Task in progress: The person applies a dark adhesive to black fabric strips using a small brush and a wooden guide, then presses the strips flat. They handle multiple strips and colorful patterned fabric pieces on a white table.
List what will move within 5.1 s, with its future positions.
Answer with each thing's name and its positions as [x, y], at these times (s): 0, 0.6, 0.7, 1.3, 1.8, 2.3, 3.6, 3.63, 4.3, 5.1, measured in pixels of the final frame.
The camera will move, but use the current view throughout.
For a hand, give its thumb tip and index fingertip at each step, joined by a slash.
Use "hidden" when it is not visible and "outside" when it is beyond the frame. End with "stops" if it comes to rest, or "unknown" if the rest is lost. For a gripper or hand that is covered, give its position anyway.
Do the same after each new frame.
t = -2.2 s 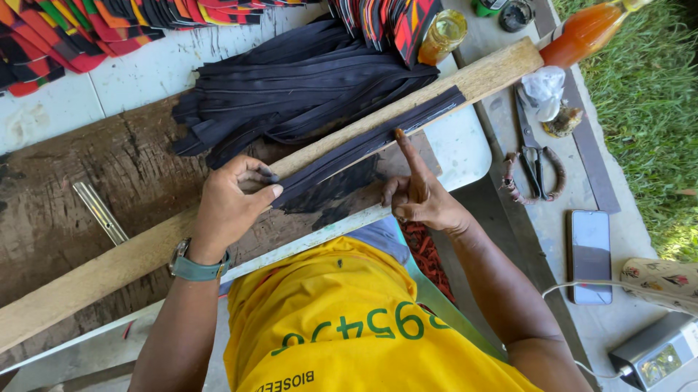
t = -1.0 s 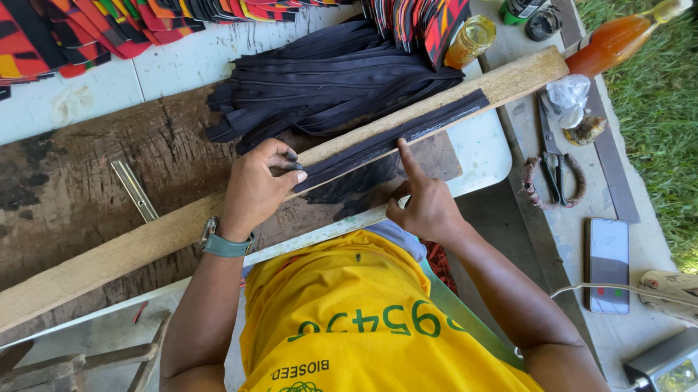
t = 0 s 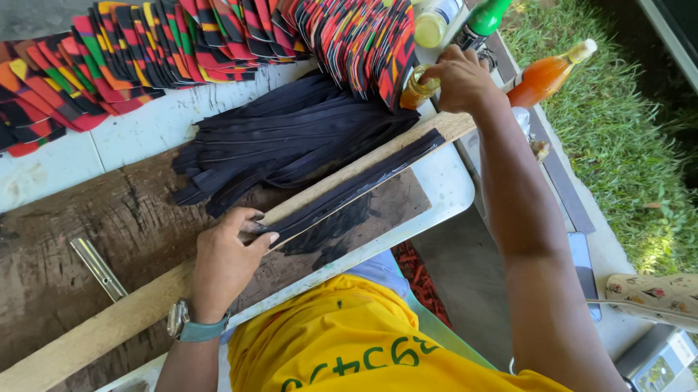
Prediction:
black zipper strip: [353, 187] [354, 190] [355, 190] [359, 188] [355, 192] [356, 190] [321, 136] [332, 129] [376, 168] [366, 169]
left hand: [275, 235]/[259, 212] [271, 234]/[259, 215] [272, 233]/[261, 213] [275, 231]/[264, 211] [274, 234]/[262, 214] [275, 234]/[265, 216] [360, 195]/[279, 82] [384, 189]/[292, 48] [304, 212]/[294, 163] [295, 222]/[277, 178]
right hand: [454, 103]/[421, 83] [467, 153]/[458, 110] [449, 218]/[437, 140] [376, 263]/[367, 191] [337, 287]/[312, 220] [332, 282]/[317, 220] [343, 149]/[343, 50] [354, 132]/[368, 35] [445, 130]/[478, 89] [437, 89]/[401, 80]

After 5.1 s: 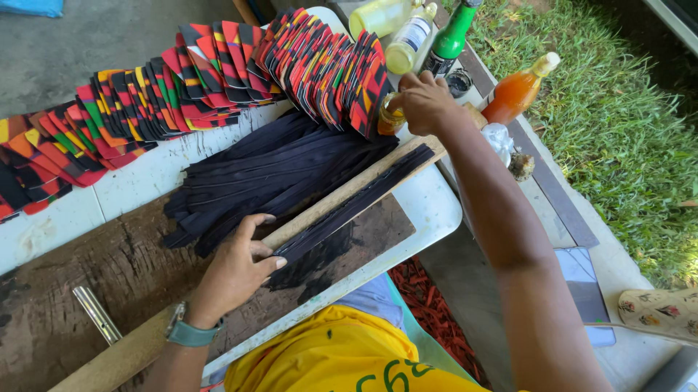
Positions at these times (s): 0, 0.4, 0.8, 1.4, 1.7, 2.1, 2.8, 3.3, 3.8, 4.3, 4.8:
left hand: [285, 260]/[267, 218] [282, 258]/[268, 216] [287, 259]/[274, 219] [288, 258]/[270, 220] [286, 255]/[265, 220] [286, 254]/[262, 219] [279, 257]/[253, 223] [280, 255]/[259, 222] [285, 256]/[264, 224] stops
right hand: [422, 119]/[387, 114] [464, 121]/[423, 109] [456, 224]/[455, 152] [440, 227]/[440, 160] [430, 233]/[422, 172] [436, 177]/[429, 149] [448, 123]/[410, 115] [437, 260]/[419, 181] [414, 255]/[407, 184] [381, 277]/[365, 207] [357, 297]/[338, 233]

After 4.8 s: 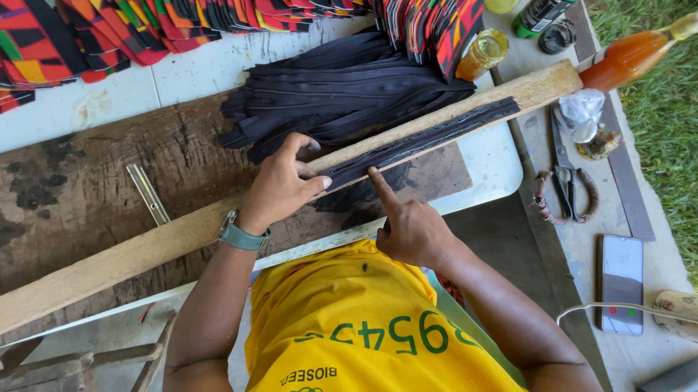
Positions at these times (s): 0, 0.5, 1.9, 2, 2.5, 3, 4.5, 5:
black zipper strip: [419, 143] [419, 145] [404, 146] [414, 138] [412, 140] [415, 138] [414, 148] [411, 140]
right hand: [391, 233]/[384, 165] [375, 229]/[377, 170] [484, 143]/[510, 68] [459, 195]/[480, 110] [427, 206]/[444, 134] [390, 231]/[393, 161] [452, 202]/[462, 141] [489, 164]/[498, 110]

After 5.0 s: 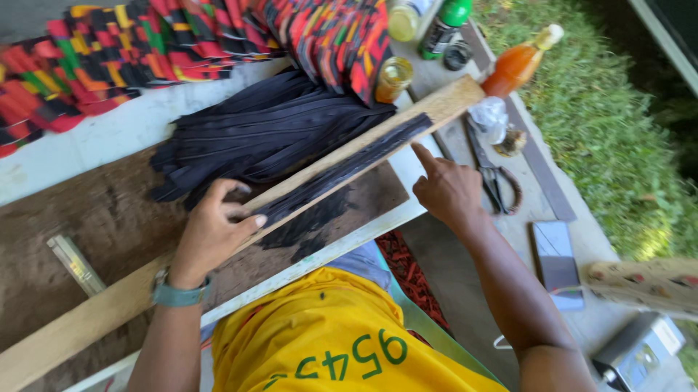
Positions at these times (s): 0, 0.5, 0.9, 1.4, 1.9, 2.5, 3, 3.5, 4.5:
black zipper strip: [345, 170] [309, 166] [264, 172] [230, 166] [148, 200] [152, 249] [156, 242] [164, 238] [144, 242]
left hand: [264, 220]/[245, 187] [192, 208]/[165, 171] [79, 224]/[30, 209] [56, 227]/[69, 211] [45, 249]/[23, 223] outside outside outside outside
right hand: [422, 180]/[417, 133] [282, 211]/[230, 130] [253, 201]/[197, 130] [196, 215]/[116, 142] [135, 244]/[14, 193] [238, 201]/[210, 130] [199, 207]/[153, 154] [200, 191]/[156, 149] [336, 134]/[377, 51]

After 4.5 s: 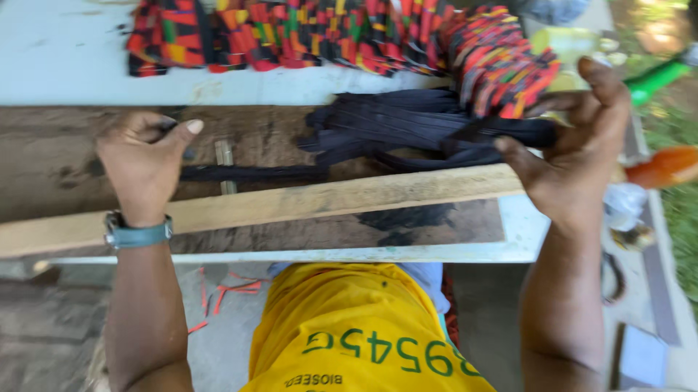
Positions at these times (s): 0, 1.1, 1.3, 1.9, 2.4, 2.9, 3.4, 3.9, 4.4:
black zipper strip: [480, 136] [476, 178] [480, 177] stops
left hand: [198, 125]/[181, 124] [399, 187]/[393, 179] [401, 187]/[394, 175] [402, 192]/[393, 175] [398, 191]/[392, 172] [400, 191]/[393, 171] [399, 191]/[393, 172] [400, 194]/[392, 174] [400, 188]/[393, 171]
right hand: [502, 140]/[592, 78] [568, 169]/[602, 148] [574, 168]/[613, 132] [565, 137]/[539, 122] [606, 150]/[590, 112] [557, 214]/[597, 176] [576, 192]/[622, 172] [552, 228]/[581, 177] [542, 224]/[581, 174]

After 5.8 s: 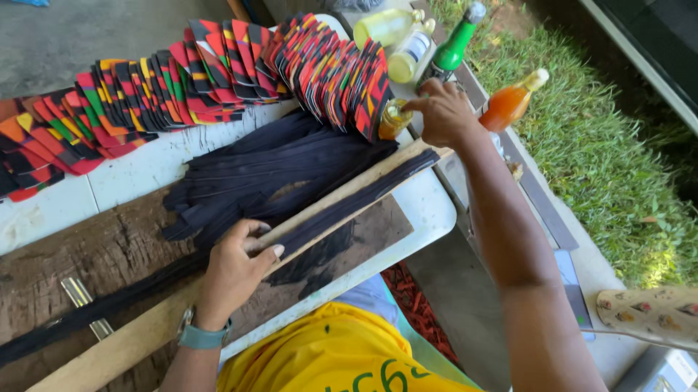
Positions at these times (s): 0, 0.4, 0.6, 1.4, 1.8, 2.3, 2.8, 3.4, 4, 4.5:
right hand: [439, 128]/[403, 112] [426, 127]/[397, 122] [455, 134]/[416, 122] [394, 248]/[397, 181] [385, 263]/[379, 195] [383, 263]/[373, 201] [357, 279]/[353, 213] [340, 284]/[330, 225] [335, 284]/[314, 243] [336, 285]/[314, 242]

